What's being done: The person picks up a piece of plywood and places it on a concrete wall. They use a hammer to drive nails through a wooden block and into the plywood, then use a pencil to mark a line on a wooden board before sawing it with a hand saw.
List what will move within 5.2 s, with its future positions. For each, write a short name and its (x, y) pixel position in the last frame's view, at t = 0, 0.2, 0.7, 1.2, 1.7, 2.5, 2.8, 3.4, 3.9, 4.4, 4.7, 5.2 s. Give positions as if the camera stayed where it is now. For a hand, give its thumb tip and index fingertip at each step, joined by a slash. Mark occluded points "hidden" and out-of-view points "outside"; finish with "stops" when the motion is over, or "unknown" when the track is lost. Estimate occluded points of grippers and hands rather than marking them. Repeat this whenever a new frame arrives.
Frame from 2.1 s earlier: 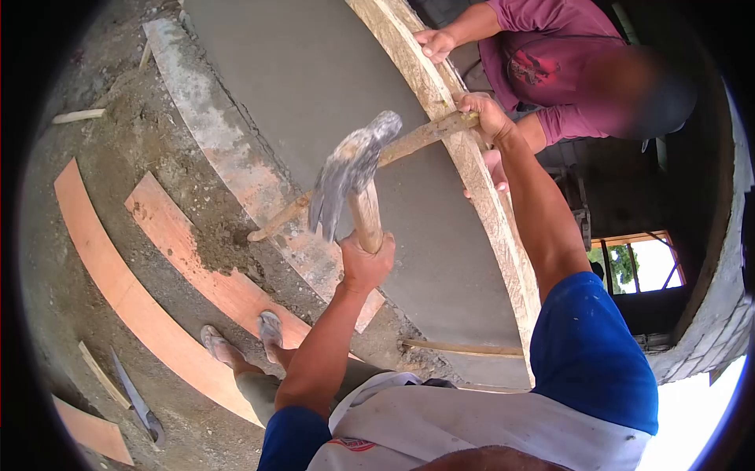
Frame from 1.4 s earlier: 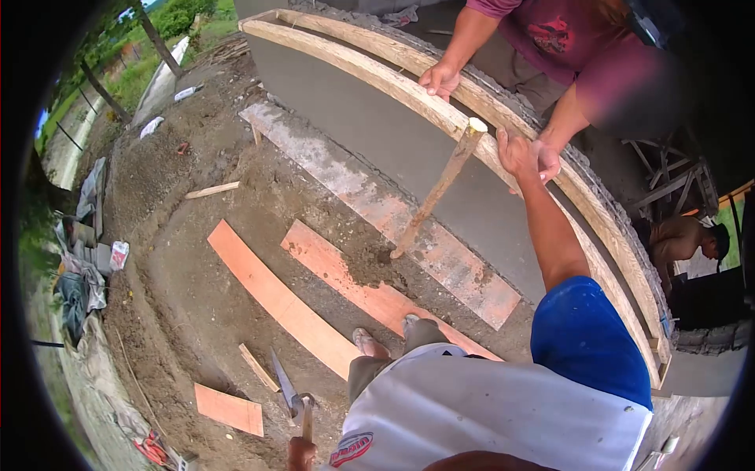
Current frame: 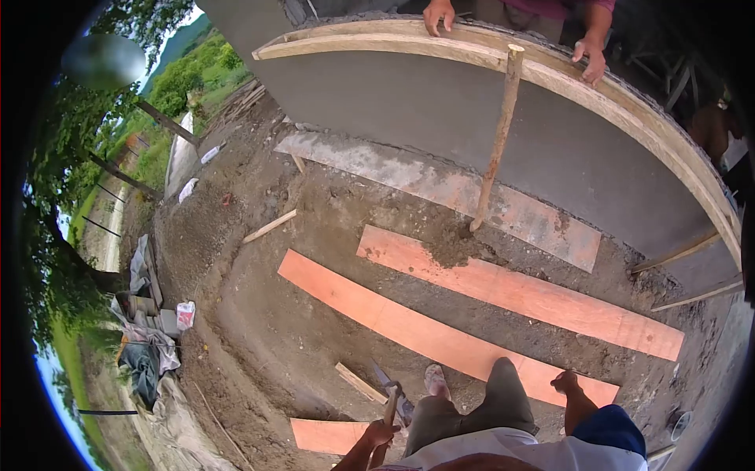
claw hammer with wooden handle: (388, 418) (409, 418) (424, 424) (426, 430) (425, 431) (395, 376) (408, 363) (504, 299) (497, 134) (521, 59) (508, 55) (532, 13)
long clean plywood strip: (431, 338) (431, 338) (431, 338) (431, 338) (441, 347) (517, 374) (607, 365) (638, 210) (647, 132) (635, 117) (634, 127) (602, 86)
left hand: (400, 427)/(394, 433) (416, 431)/(407, 436) (426, 441)/(413, 432) (429, 445)/(417, 435) (427, 445)/(417, 438) (410, 391)/(405, 387) (408, 352)/(421, 349) (493, 289)/(491, 273) (499, 104)/(488, 98) (525, 33)/(516, 37) (515, 35)/(509, 41) (548, 14)/(542, 17)
right hand: (550, 385)/(555, 383) (529, 382)/(533, 379) (511, 375)/(516, 365) (509, 370)/(519, 354) (514, 362)/(523, 350) (563, 381)/(578, 382) (617, 420)/(639, 408) unknown

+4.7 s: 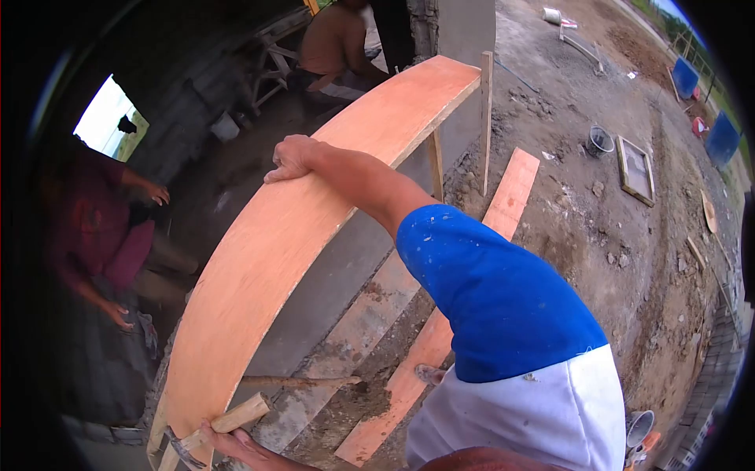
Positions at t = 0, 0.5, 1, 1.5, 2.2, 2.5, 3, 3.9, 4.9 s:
claw hammer with wooden handle: (216, 429) (183, 429) (201, 388) outside outside outside outside outside outside
long clean plywood strip: (295, 212) (219, 295) (197, 361) (195, 374) (208, 285) (208, 285) (166, 470) outside (163, 442)
left hand: (198, 421)/(201, 413) (180, 415)/(183, 415) (203, 383)/(196, 378) outside outside outside outside outside outside
right hand: (270, 181)/(286, 170) (260, 175)/(280, 162) (268, 288)/(246, 273) (289, 282)/(258, 256) (332, 458)/(329, 449) outside outside outside/(154, 468) (167, 455)/(164, 446)

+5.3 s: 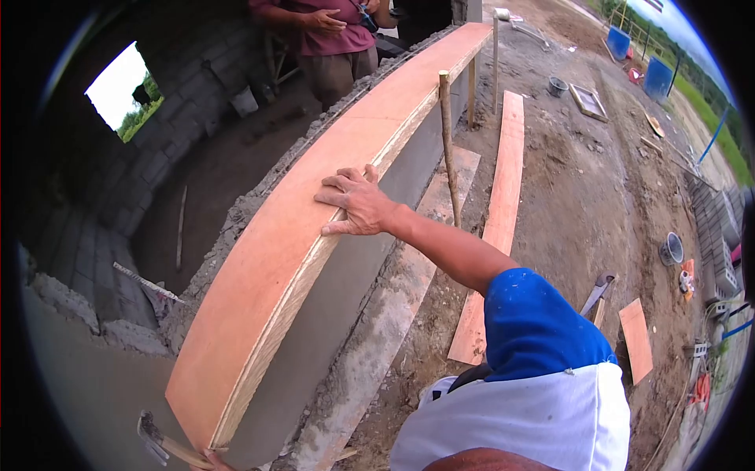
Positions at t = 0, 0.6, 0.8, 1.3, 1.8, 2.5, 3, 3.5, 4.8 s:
claw hammer with wooden handle: (179, 451) (173, 447) (192, 424) outside outside outside outside outside outside
long clean plywood strip: (336, 159) (227, 296) (240, 291) (237, 315) (242, 308) (235, 315) (233, 311) (233, 316) (226, 318)
left hand: (211, 448)/(188, 451) (191, 449)/(181, 454) (210, 439)/(196, 439) outside outside outside outside outside outside
right hand: (325, 235)/(322, 198) (324, 199)/(301, 190) (351, 180)/(333, 172) (280, 331)/(238, 319) (268, 327)/(236, 335) stops

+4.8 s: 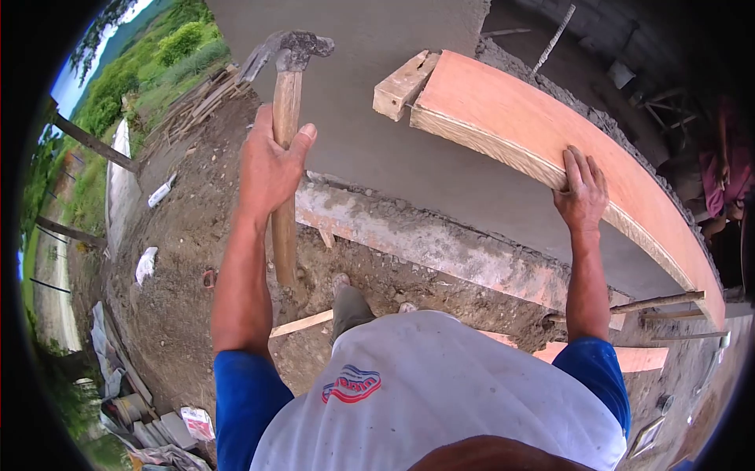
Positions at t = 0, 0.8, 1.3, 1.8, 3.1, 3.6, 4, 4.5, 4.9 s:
claw hammer with wooden handle: (285, 130) (340, 126) (322, 91) (330, 141) (318, 121) (306, 95) (365, 16) (360, 39) (348, 82)
long clean plywood strip: (584, 141) (577, 138) (572, 133) (569, 138) stops
left hand: (311, 129)/(294, 121) (322, 132)/(326, 120) (301, 114)/(302, 100) (311, 142)/(318, 134) (320, 133)/(318, 121) (315, 99)/(317, 107) (360, 33)/(356, 15) (363, 57)/(355, 46) (368, 73)/(362, 86)
right hand: (568, 180)/(567, 151) (567, 181)/(567, 146) (568, 184)/(565, 148) (564, 180)/(569, 148) (542, 180)/(570, 156) (395, 105)/(378, 115) (393, 109)/(381, 117) (392, 121)/(393, 122) (441, 117)/(429, 119)

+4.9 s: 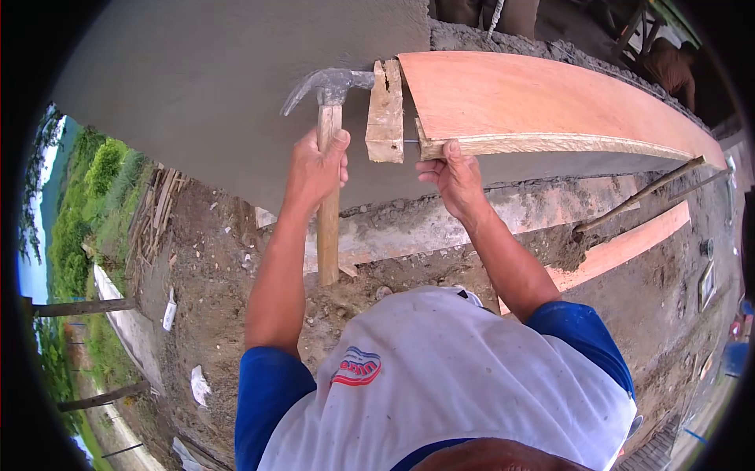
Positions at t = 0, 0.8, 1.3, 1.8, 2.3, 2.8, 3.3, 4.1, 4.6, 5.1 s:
claw hammer with wooden handle: (329, 147) (335, 83) (325, 83) (427, 233) (420, 183) (398, 181) (458, 176) (447, 180) (430, 175) (440, 178)
short split wooden block with nails: (386, 112) (386, 112) (378, 113) (372, 117) (373, 115) (378, 115) (380, 116) (374, 119) (380, 119) (380, 121)
left hand: (352, 130)/(343, 141) (350, 103)/(328, 76) (335, 102)/(312, 95) (397, 208)/(388, 199) (362, 102)/(363, 113) (376, 120)/(374, 125) (373, 114)/(368, 111) (376, 124)/(370, 109) (373, 130)/(363, 117) (369, 130)/(362, 118)
right hand: (448, 140)/(429, 142) (445, 145)/(430, 143) (376, 185)/(377, 159) (411, 235)/(417, 232) (400, 168)/(406, 166) (399, 199)/(401, 188) (466, 149)/(466, 155) (435, 168)/(437, 169) (417, 172)/(422, 169) (422, 165)/(423, 165)

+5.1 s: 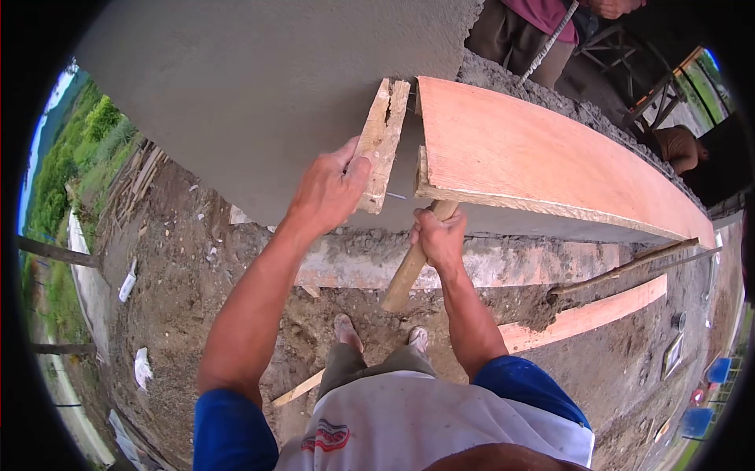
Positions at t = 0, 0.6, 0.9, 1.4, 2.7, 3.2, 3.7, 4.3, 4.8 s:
claw hammer with wooden handle: (432, 226) (431, 223) (426, 221) (430, 221) (414, 217) (398, 207) (372, 258) (338, 298) (307, 128)
short split wooden block with nails: (380, 145) (373, 145) (373, 145) (368, 145) (363, 144) (306, 177) (320, 278) (368, 282) (442, 293)
left hand: (365, 154)/(361, 137) (362, 154)/(356, 141) (359, 154)/(353, 144) (358, 157)/(353, 151) (356, 144)/(354, 168) (290, 179)/(297, 203) (305, 329)/(334, 299) (372, 350)/(360, 305) (297, 174)/(286, 149)
right hand: (415, 207)/(417, 207) (412, 204)/(416, 207) (407, 203)/(410, 207) (414, 210)/(417, 215) (396, 216)/(404, 210) (378, 229)/(384, 220) (363, 250)/(361, 261) (346, 319)/(343, 288) (422, 320)/(422, 287)

